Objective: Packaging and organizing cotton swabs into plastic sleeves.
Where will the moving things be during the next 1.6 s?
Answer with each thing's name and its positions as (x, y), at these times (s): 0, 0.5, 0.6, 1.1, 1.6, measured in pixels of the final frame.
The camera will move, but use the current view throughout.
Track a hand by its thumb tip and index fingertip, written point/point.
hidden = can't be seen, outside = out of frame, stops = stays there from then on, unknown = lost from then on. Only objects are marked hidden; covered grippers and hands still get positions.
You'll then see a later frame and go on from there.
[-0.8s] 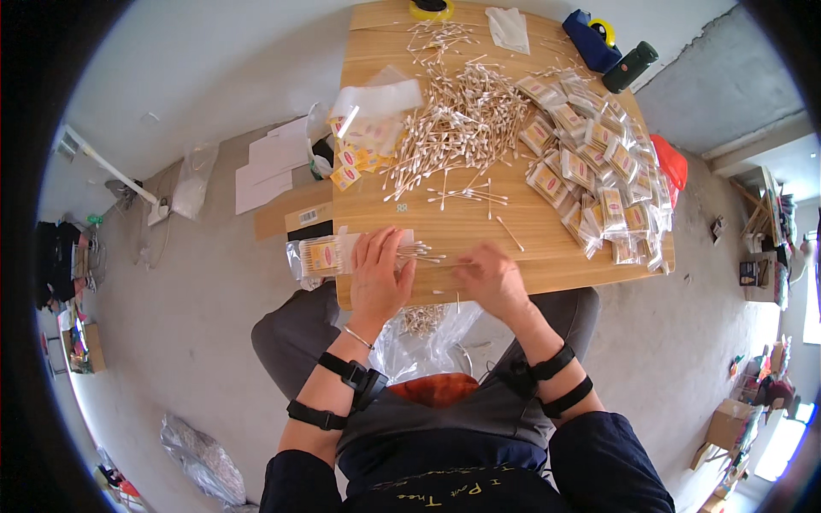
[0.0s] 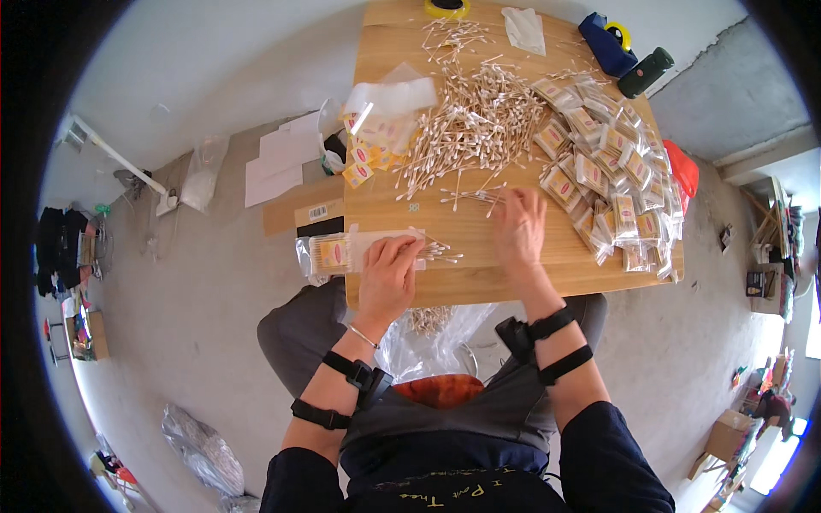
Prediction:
small bunch of cotton swabs: (436, 251) (433, 248) (425, 245) (415, 250) (413, 246)
left hand: (412, 263)/(420, 243) (412, 259)/(398, 222) (413, 258)/(394, 219) (398, 256)/(391, 217) (391, 256)/(388, 217)
right hand: (502, 206)/(502, 195) (467, 220)/(469, 216) (443, 231)/(443, 225) (421, 284)/(426, 242) (423, 275)/(427, 231)

